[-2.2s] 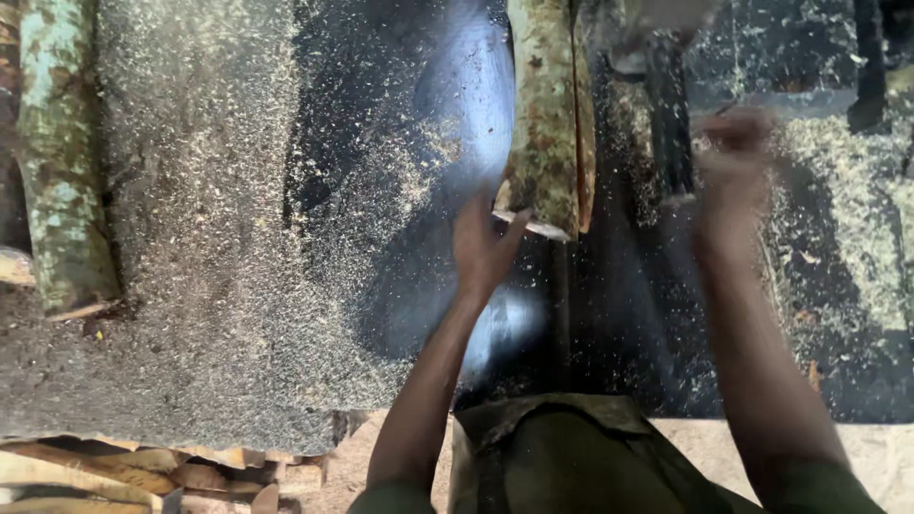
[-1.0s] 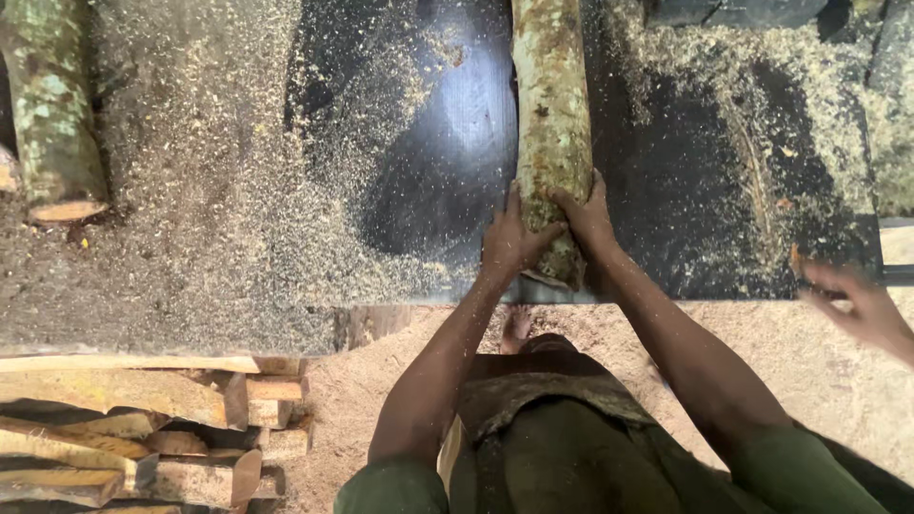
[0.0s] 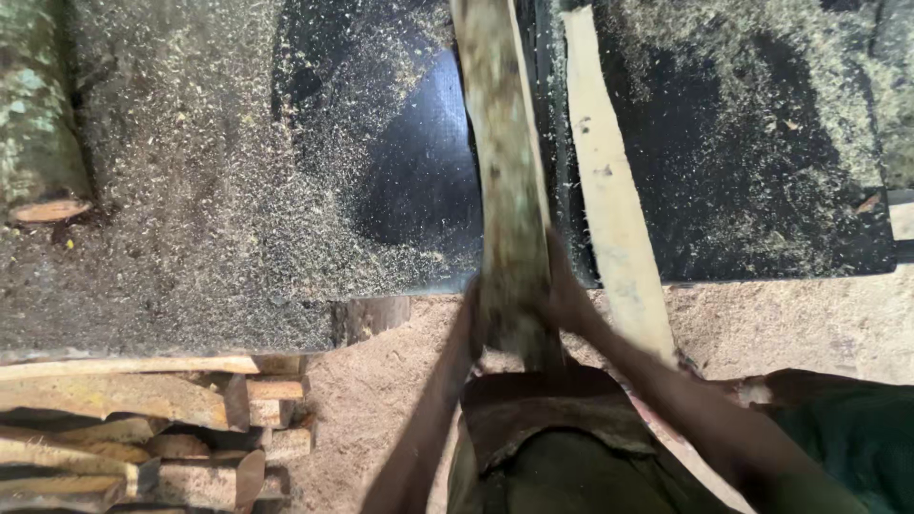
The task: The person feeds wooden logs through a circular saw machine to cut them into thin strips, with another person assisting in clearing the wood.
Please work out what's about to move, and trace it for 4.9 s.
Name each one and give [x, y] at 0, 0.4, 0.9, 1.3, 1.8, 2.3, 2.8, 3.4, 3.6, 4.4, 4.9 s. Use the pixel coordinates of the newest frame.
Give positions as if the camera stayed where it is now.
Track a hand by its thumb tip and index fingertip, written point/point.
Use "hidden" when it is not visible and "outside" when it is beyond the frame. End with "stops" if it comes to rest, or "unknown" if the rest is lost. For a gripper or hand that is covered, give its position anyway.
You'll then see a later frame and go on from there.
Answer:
mottled bark log with pale cut end: [507, 178] [439, 31] [439, 31] [439, 31] [439, 31] [439, 31] [524, 31] [518, 64] [527, 87] [576, 226] [590, 189]
pale wood slab with dark spots: [614, 200] [611, 216] [679, 195] [803, 178] [789, 204] stops
left hand: [470, 272]/[502, 280] [502, 180]/[484, 158] [450, 416]/[437, 425] [438, 436]/[430, 447] [439, 418]/[433, 426] [429, 347]/[420, 344] [506, 88]/[475, 84] [505, 124]/[493, 107] [516, 152]/[507, 131] [618, 395]/[578, 327] [606, 352]/[598, 290]
right hand: [518, 300]/[551, 226] [547, 188]/[581, 135] [671, 341]/[709, 303] [769, 303]/[827, 269] [600, 386]/[612, 344] [631, 308]/[630, 297] [561, 58]/[578, 48] [520, 120]/[531, 102] [534, 147]/[540, 127] [604, 326]/[609, 290] [630, 356]/[684, 309]

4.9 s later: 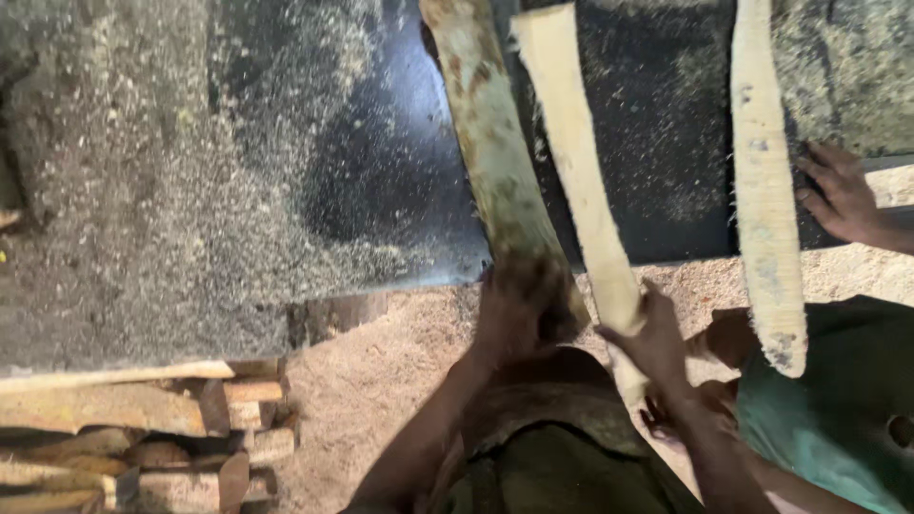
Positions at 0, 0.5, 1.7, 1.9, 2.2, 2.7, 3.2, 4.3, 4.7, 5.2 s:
mottled bark log with pale cut end: [497, 160] outside outside outside outside outside [514, 41] [678, 207] stops
curved bark-backed wood slab: [583, 193] [629, 197] [715, 145] [715, 145] [715, 145] [715, 145] [715, 145] [770, 172] [777, 139] [777, 139]
thin narrow wood strip: hidden hidden hidden hidden hidden hidden hidden [588, 168] [612, 224] [745, 178]
left hand: [566, 328]/[554, 267] [479, 105]/[438, 81] [442, 263]/[422, 246] [462, 197]/[442, 180] [460, 170]/[442, 172] [511, 63]/[467, 49] [552, 127]/[503, 102] [609, 254]/[600, 234] [636, 303]/[626, 272] [442, 346]/[428, 341]
right hand: [597, 331]/[648, 282] [648, 307]/[700, 260] [532, 135]/[555, 70] [524, 77]/[549, 33] [523, 13]/[526, 28] [502, 78]/[517, 87] [542, 134]/[568, 117] [746, 319]/[761, 294] [598, 267]/[615, 225] [715, 202]/[752, 124]

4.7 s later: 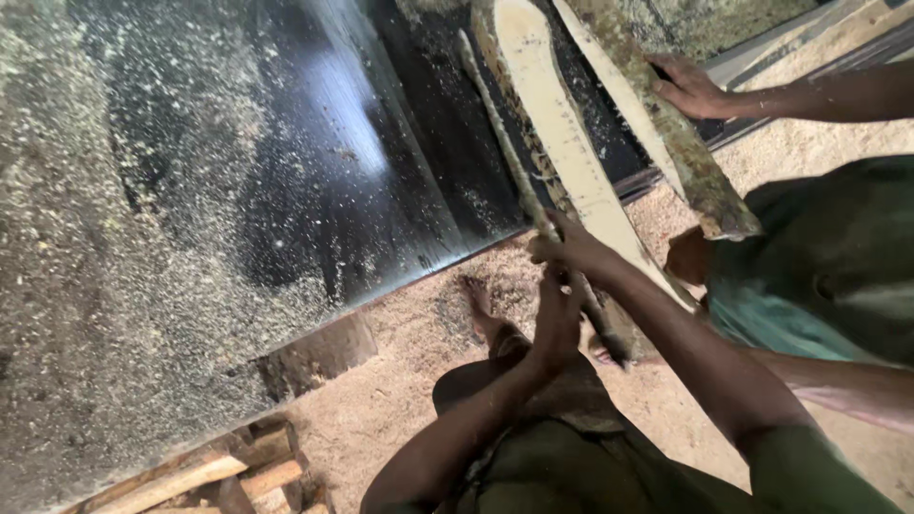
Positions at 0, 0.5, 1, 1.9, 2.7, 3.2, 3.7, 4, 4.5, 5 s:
green lichen-spotted log: outside outside outside outside outside outside outside [369, 57] [383, 70] [403, 117]
thin narrow wood strip: [537, 207] [625, 133] [538, 142] hidden hidden [656, 64] stops
left hand: [575, 271]/[563, 246] [431, 370]/[419, 370] [428, 431]/[427, 440] [410, 432]/[409, 436] [418, 460]/[418, 466] [382, 376]/[368, 372] [397, 154]/[343, 141] [409, 120]/[348, 111] [426, 123]/[357, 104] [457, 193]/[384, 168]
right hand: [538, 249]/[544, 208] [607, 161]/[615, 87] [529, 174]/[542, 124] [438, 220]/[437, 161] [544, 220]/[554, 181] [595, 363]/[599, 348] [426, 98]/[434, 73] [385, 78]/[415, 52] [371, 84]/[390, 68] [412, 157]/[438, 120]

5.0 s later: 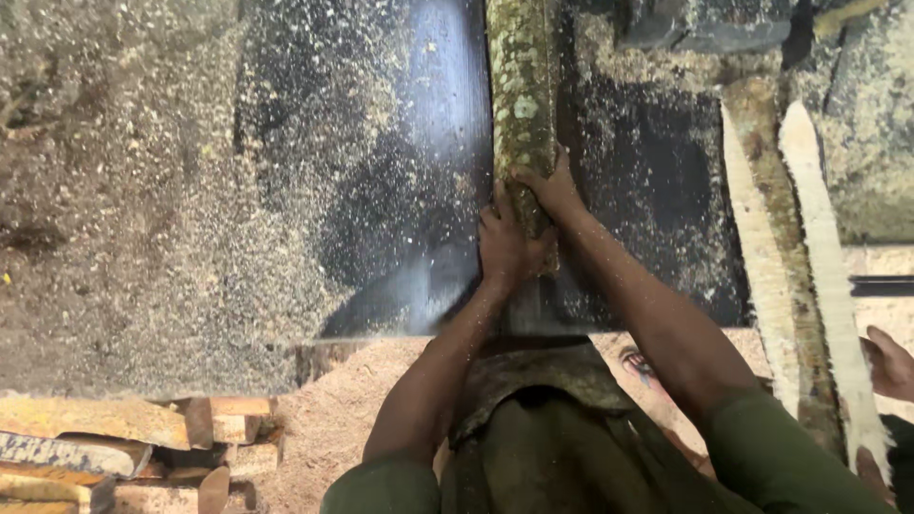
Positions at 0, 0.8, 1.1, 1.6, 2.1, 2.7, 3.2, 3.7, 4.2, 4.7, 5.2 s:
green lichen-spotted log: [523, 128] [512, 261] [495, 253] [457, 114] hidden hidden hidden [508, 71] [510, 57] [507, 116] [537, 221]
long pale wood slab: hidden [558, 248] [585, 248] [584, 223] [581, 211] [755, 188] [786, 187] [778, 187] stops
left hand: [556, 233]/[494, 180] [532, 408]/[491, 347] [498, 349]/[514, 346] [483, 181]/[444, 159] [428, 396]/[416, 389] [416, 429]/[410, 434] [404, 446]/[398, 450] [457, 324]/[440, 303] [504, 121]/[477, 104] [499, 204]/[479, 183] [526, 334]/[502, 302]
right hand: [517, 173]/[553, 143] [561, 331]/[582, 289] [485, 415]/[531, 333] [489, 161]/[518, 105] [594, 403]/[641, 359] [716, 319]/[763, 306] [735, 304]/[820, 291] [567, 272]/[601, 224] [518, 109]/[545, 91] [511, 203]/[543, 179] [533, 327]/[555, 286]

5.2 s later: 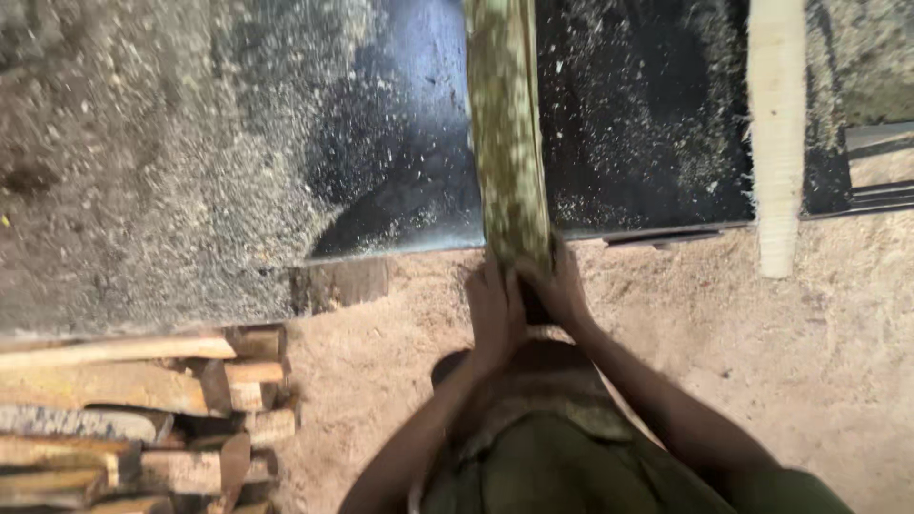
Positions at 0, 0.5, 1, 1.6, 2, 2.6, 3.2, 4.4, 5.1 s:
green lichen-spotted log: [508, 150] [493, 199] [439, 9] hidden hidden outside [522, 0] [578, 162] [655, 193]
tapered bark-backed wood slab: hidden [567, 192] [576, 157] [719, 114] [751, 104] stops
thin ragged bark strip: hidden hidden hidden hidden hidden hidden hidden [515, 84] [626, 199]
left hand: [513, 274]/[488, 245] [548, 397]/[536, 337] [464, 77]/[422, 49] [436, 365]/[406, 349] [428, 438]/[415, 454] [435, 276]/[417, 262] [486, 134]/[464, 120] [584, 243]/[571, 230] [645, 246]/[642, 223]
right hand: [520, 267]/[541, 230] [600, 298]/[603, 279] [598, 308]/[639, 269] [643, 185]/[686, 154] [517, 359]/[508, 319] [526, 195]/[537, 146] [503, 63]/[551, 33] [617, 358]/[661, 310] [723, 296]/[717, 282]

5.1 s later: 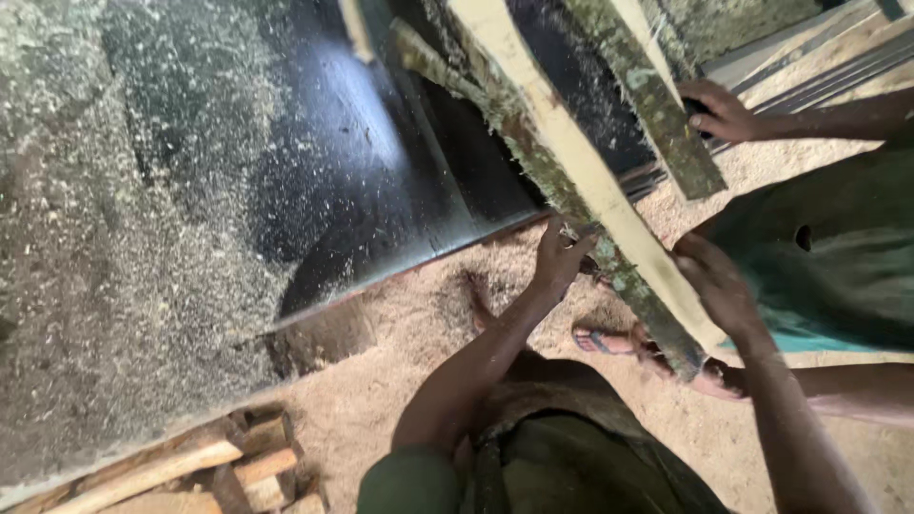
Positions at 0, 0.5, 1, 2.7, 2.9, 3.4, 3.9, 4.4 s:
green lichen-spotted log: [593, 186] [592, 146] [592, 146] [592, 146] [592, 146] [592, 146] [614, 193] [627, 182]
thin ragged bark strip: [564, 200] [649, 201] [772, 121] hidden hidden hidden hidden hidden
left hand: [594, 237]/[585, 217] [548, 335]/[545, 314] [421, 414]/[411, 423] [443, 201]/[421, 165] [360, 159]/[328, 138] [375, 310]/[338, 293] [411, 369]/[400, 374] [417, 403]/[417, 407]
right hand: [679, 261]/[672, 250] [634, 251]/[678, 204] [718, 52]/[741, 37] outside outside outside [570, 222]/[603, 148] [615, 205]/[636, 137]

